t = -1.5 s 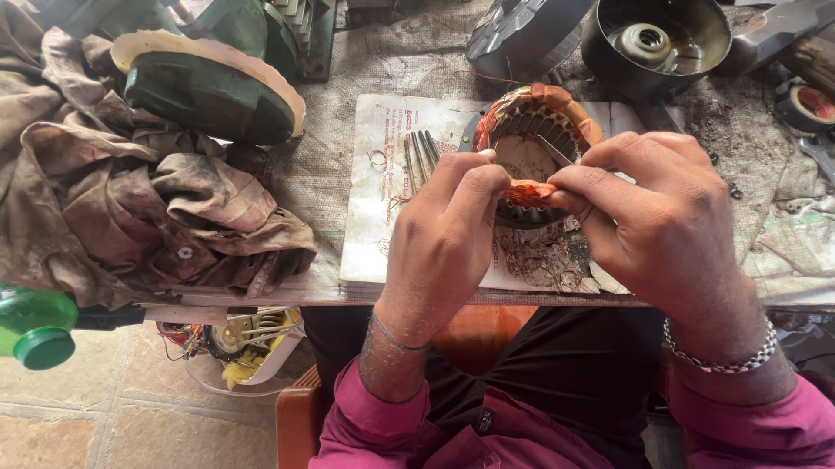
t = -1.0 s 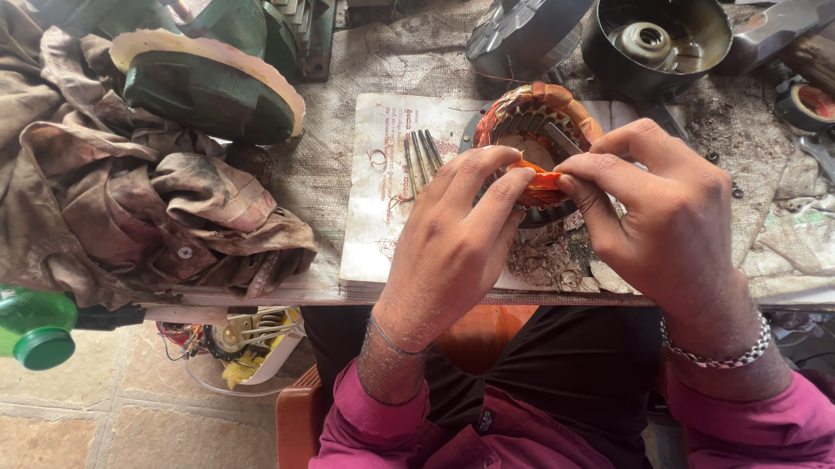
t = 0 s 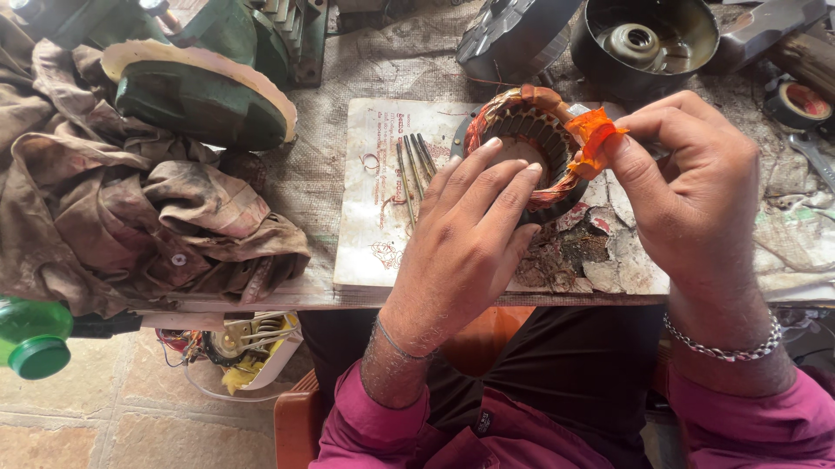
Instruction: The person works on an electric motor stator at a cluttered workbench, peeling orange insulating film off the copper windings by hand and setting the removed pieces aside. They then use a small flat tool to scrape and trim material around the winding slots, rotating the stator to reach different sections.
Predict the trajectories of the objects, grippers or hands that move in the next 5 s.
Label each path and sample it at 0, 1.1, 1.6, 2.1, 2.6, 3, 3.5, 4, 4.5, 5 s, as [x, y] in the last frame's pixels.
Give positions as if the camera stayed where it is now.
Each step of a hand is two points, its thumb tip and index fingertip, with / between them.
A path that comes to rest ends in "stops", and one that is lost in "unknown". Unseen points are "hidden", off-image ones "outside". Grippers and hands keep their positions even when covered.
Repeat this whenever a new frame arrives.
short red-orange film piece: [594, 139] [598, 129] [599, 130] [594, 141] [584, 153] [577, 176] [608, 140] [566, 202] stops
left hand: [528, 233]/[535, 163] [520, 233]/[518, 179] [542, 244]/[539, 186] [542, 245]/[538, 185] [539, 244]/[540, 181] [516, 232]/[477, 129] [522, 230]/[469, 127] [535, 222]/[553, 193] [526, 220]/[537, 197] [541, 220]/[543, 196]
right hand: [608, 135]/[611, 132] [600, 140]/[604, 131] [583, 170]/[599, 152] [638, 149]/[640, 134] [612, 192]/[630, 148] [587, 173]/[593, 156] [599, 159]/[603, 138] [579, 199]/[586, 169] [570, 216]/[587, 181] [573, 227]/[570, 204]

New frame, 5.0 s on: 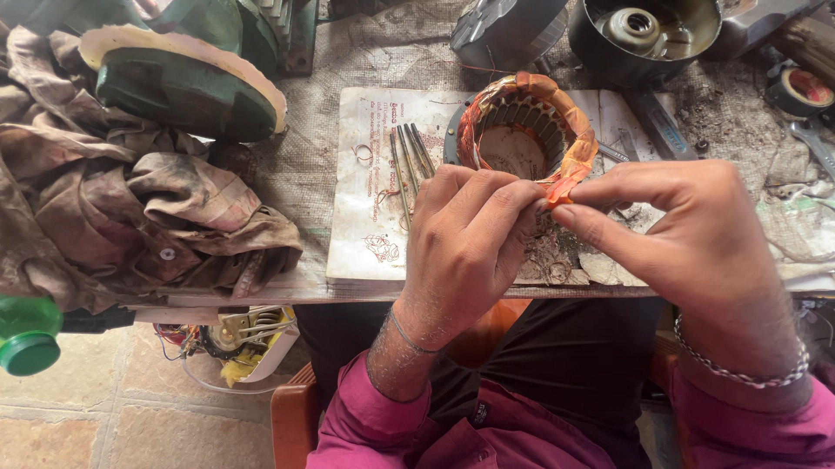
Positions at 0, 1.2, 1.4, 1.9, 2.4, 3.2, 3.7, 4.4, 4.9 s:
short red-orange film piece: [558, 193] [465, 155] [388, 139] [383, 149] [376, 153] [366, 168] stops
long curved orange film strip: [581, 150] [574, 180] [569, 183] [569, 183] [568, 180] [569, 178] [566, 182] [560, 179] [549, 170]
left hand: [538, 211]/[539, 187] [437, 163]/[433, 148] [368, 156]/[354, 156] [366, 176]/[362, 166] [366, 179]/[358, 160] [533, 213]/[543, 185] [527, 212]/[537, 193] [511, 205]/[526, 174] [513, 206]/[522, 182]
right hand: [570, 218]/[567, 196] [575, 219]/[583, 201] [573, 239]/[593, 208] [578, 229]/[606, 185] [589, 193]/[593, 141] [582, 160]/[599, 127] [586, 162]/[606, 122] [590, 158]/[591, 138] [602, 162]/[603, 147]

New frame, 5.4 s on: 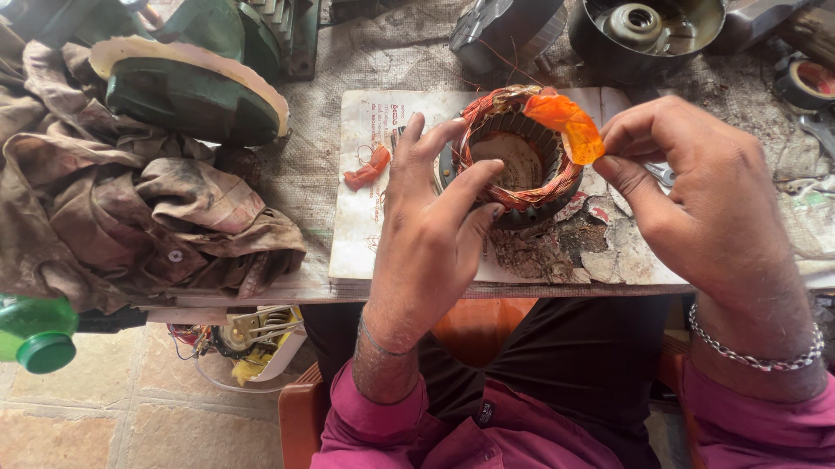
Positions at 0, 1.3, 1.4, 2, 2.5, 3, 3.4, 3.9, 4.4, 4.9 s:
long curved orange film strip: [569, 122] [590, 103] [578, 119] [535, 184] [557, 198] [540, 200] [540, 200] [542, 207] [527, 183] [356, 156]
left hand: [486, 213]/[498, 167] [536, 231]/[544, 184] [549, 230]/[539, 167] [484, 208]/[498, 199] [507, 216]/[518, 208] [480, 204]/[499, 170] [468, 208]/[499, 176] [499, 213]/[510, 187] [476, 206]/[479, 190] [362, 179]/[346, 171]
right hand: [600, 160]/[613, 144] [612, 165]/[620, 126] [609, 179]/[611, 139] [592, 181]/[607, 163] [579, 212]/[577, 171] [573, 215]/[570, 182] [574, 209]/[566, 180] [576, 220]/[576, 187] [584, 212]/[585, 171] [575, 207]/[564, 154]

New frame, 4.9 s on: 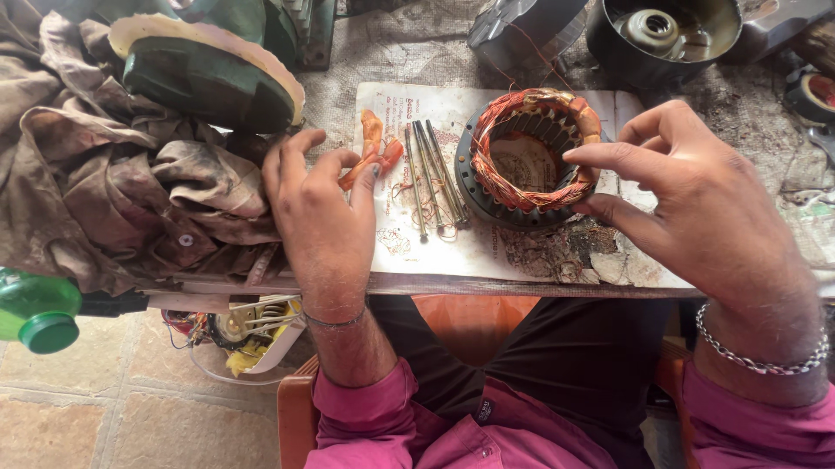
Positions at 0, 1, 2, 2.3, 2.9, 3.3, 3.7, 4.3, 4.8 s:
motor stator with copper windings: [528, 159] [544, 152] [534, 154] stops
crumpled orange film piece: [586, 130] [552, 198] [573, 194] [573, 194] [573, 195] [572, 196] [570, 199] [622, 181] [756, 103]
left hand: [371, 172]/[355, 163] [521, 237]/[524, 168] [549, 221]/[567, 189] [556, 219]/[568, 200] [557, 233]/[569, 216] [562, 220]/[568, 201] [551, 224]/[568, 211] [548, 221]/[543, 186] [550, 222]/[541, 196]
right hand: [583, 208]/[575, 156] [546, 212]/[566, 176] [571, 211]/[574, 174] [588, 199]/[567, 168] [602, 190]/[581, 177] [591, 197]/[582, 180] [607, 186]/[583, 187] [619, 180]/[616, 171] [733, 102]/[728, 111]

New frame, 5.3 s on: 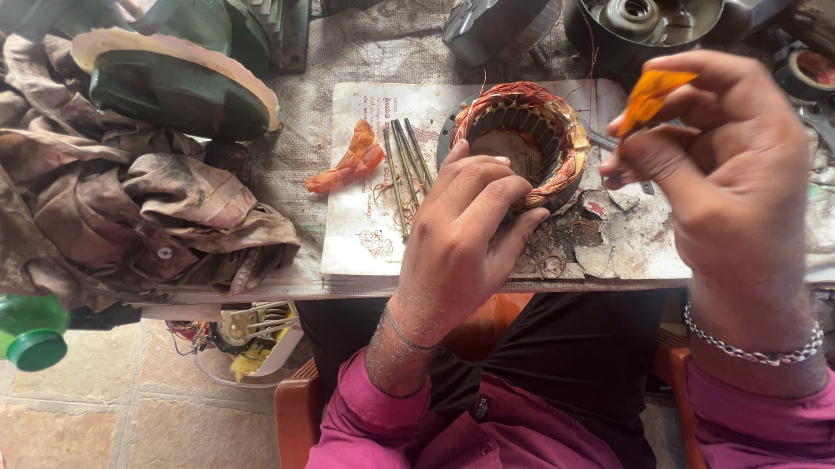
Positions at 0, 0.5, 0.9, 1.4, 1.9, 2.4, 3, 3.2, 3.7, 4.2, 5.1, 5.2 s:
crumpled orange film piece: [652, 95] [451, 184] [359, 127] [380, 57] stops
small flat metal blade: [646, 184] [646, 184] [646, 184] [646, 184] [646, 184] [646, 184] [646, 184] [646, 184] [646, 184] [646, 184] [617, 145] [613, 146]
left hand: [543, 216]/[525, 188] [438, 187]/[433, 167] [358, 161]/[327, 124] [547, 221]/[531, 163] [515, 206]/[513, 186] [513, 214]/[506, 191] [518, 219]/[509, 189] [519, 217]/[511, 190] [524, 217]/[517, 185] [516, 217]/[511, 182] [529, 202]/[547, 182] [524, 203]/[541, 187]
right hand: [631, 135]/[662, 78] [597, 149]/[640, 108] [576, 168]/[582, 180] [599, 163]/[579, 183] [597, 179]/[603, 165] [560, 189]/[554, 175] [553, 206]/[557, 184] [553, 204]/[567, 190] [552, 196]/[570, 190] [592, 178]/[604, 175] [624, 168]/[642, 132] [622, 170]/[637, 135]

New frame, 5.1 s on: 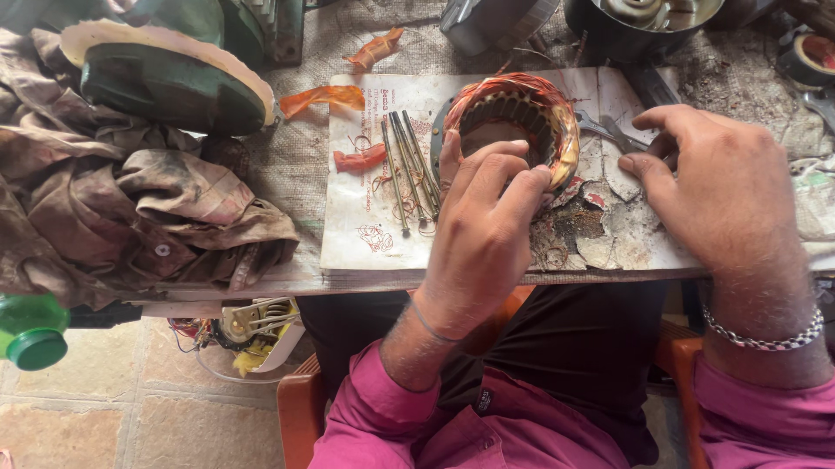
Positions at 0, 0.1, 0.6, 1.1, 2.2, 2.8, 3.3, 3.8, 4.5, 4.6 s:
small flat metal blade: [618, 134] [614, 135] [632, 124] [584, 181] [595, 167] [597, 158] [583, 181] [593, 177] hidden hidden
left hand: [530, 193]/[548, 173] [524, 194]/[542, 178] [547, 199]/[552, 164] [515, 200]/[533, 170] [548, 177]/[539, 175] [544, 196]/[531, 177] [548, 198]/[543, 179] [514, 198]/[516, 198] [477, 210]/[476, 173] [477, 208]/[479, 174]
right hand: [625, 158]/[643, 121] [623, 160]/[638, 124] [643, 139]/[654, 139] [595, 180]/[606, 176] [602, 176]/[619, 176] [603, 169]/[618, 169] [597, 187]/[616, 183] [606, 189]/[622, 183] stops

